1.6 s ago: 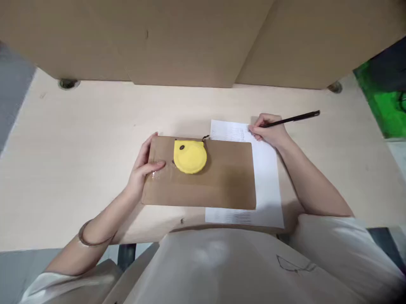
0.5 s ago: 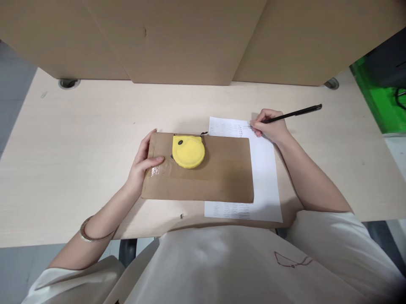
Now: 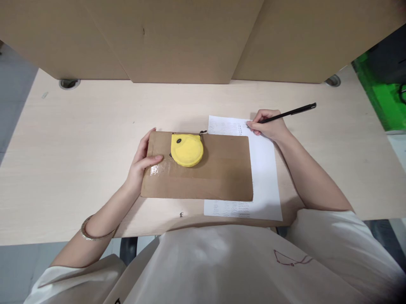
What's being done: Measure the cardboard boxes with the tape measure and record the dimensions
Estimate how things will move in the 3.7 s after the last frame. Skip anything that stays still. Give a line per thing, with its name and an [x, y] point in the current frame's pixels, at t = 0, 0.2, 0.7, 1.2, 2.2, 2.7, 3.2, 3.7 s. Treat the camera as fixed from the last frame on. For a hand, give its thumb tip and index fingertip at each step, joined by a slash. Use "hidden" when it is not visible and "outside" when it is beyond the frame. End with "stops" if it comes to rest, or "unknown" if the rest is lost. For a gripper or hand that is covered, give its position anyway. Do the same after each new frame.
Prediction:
black pen: [284, 114] [285, 114] [285, 114] [287, 114] [287, 113] [290, 111] [288, 111] [263, 107]
right hand: [237, 123]/[258, 127] [237, 123]/[259, 125] [239, 123]/[259, 125] [239, 122]/[260, 125] [241, 122]/[261, 125] [246, 123]/[261, 124] [247, 124]/[261, 125] [248, 119]/[261, 129]

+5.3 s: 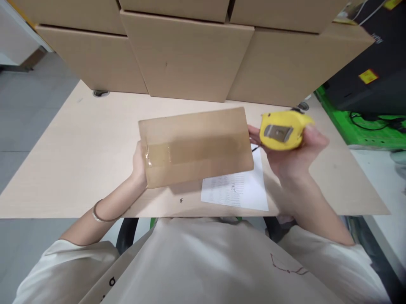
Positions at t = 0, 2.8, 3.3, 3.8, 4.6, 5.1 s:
small brown cardboard box: [197, 148] hidden [172, 155] [183, 160] [201, 168] [203, 165]
yellow tape measure: [282, 131] [194, 93] [214, 112] [230, 126] [180, 125] [238, 128]
right hand: [289, 116]/[260, 125] [175, 74]/[193, 94] unknown

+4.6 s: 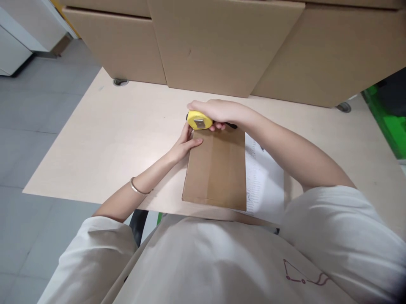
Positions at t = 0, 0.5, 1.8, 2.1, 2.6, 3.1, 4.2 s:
small brown cardboard box: [216, 167] [217, 165] [215, 167] [216, 164] [212, 127] [215, 156] hidden
yellow tape measure: [199, 120] [267, 129] [199, 119] [241, 100] [295, 98] [300, 167] [184, 132]
left hand: [203, 141]/[201, 115] [200, 142]/[203, 117] [204, 138]/[204, 118] [189, 200]/[192, 140] [159, 135]/[166, 131] [187, 135]/[186, 133] unknown
right hand: [178, 107]/[197, 121] [251, 116]/[264, 134] [184, 105]/[200, 120] [232, 86]/[232, 100] [294, 76]/[277, 100] [302, 145]/[279, 160] [166, 117]/[187, 138]

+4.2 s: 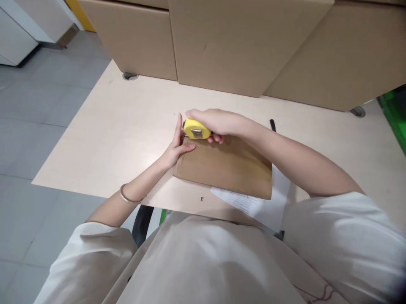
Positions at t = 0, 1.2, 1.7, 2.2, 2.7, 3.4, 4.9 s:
yellow tape measure: [196, 129] [291, 149] [279, 145] [214, 150] [222, 152] stops
black pen: [273, 127] [273, 127] [273, 127] [273, 127] [277, 135] [282, 154] [293, 117]
white printed paper sheet: [257, 203] [257, 203] [257, 203] [257, 203] [257, 203] [274, 178] [273, 164]
right hand: [180, 113]/[200, 135] [282, 132]/[285, 153] [267, 132]/[275, 147] [197, 161]/[207, 141] [275, 131]/[282, 139] [268, 143]/[271, 149] [251, 127]/[267, 128]

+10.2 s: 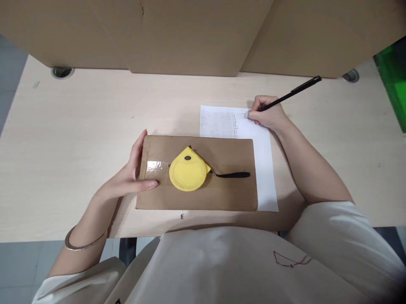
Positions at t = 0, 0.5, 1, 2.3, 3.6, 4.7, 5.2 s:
small brown cardboard box: [198, 173] [198, 168] [200, 166] [176, 162] [204, 165] [203, 160] [203, 158]
yellow tape measure: [188, 170] [188, 170] [188, 170] [279, 79] [240, 74] [186, 59] [269, 78]
black pen: [285, 96] [248, 110] [248, 119] stops
left hand: [156, 189]/[146, 130] [160, 183]/[150, 125] [162, 181]/[153, 124] [155, 250]/[89, 184] [192, 117]/[194, 69] unknown
right hand: [239, 114]/[257, 113] [243, 121]/[256, 130] [208, 135]/[228, 133] [323, 17]/[247, 76] [223, 33]/[231, 83] outside/[190, 64] [304, 18]/[240, 82]

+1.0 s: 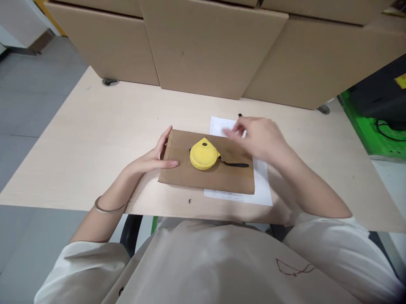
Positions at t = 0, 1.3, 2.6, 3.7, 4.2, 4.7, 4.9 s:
small brown cardboard box: [208, 161] [198, 144] [213, 157] [213, 153] [213, 150] [200, 148] [195, 152]
yellow tape measure: [204, 155] [267, 96] [245, 90] [221, 79] [260, 93] [290, 102] [304, 118]
left hand: [180, 165]/[175, 124] [179, 201]/[154, 138] [211, 117]/[214, 89] unknown
right hand: [218, 134]/[232, 136] [285, 70]/[248, 96] [237, 71]/[239, 97] [216, 49]/[217, 84] [276, 69]/[244, 97] [317, 81]/[275, 109] [326, 98]/[278, 117]

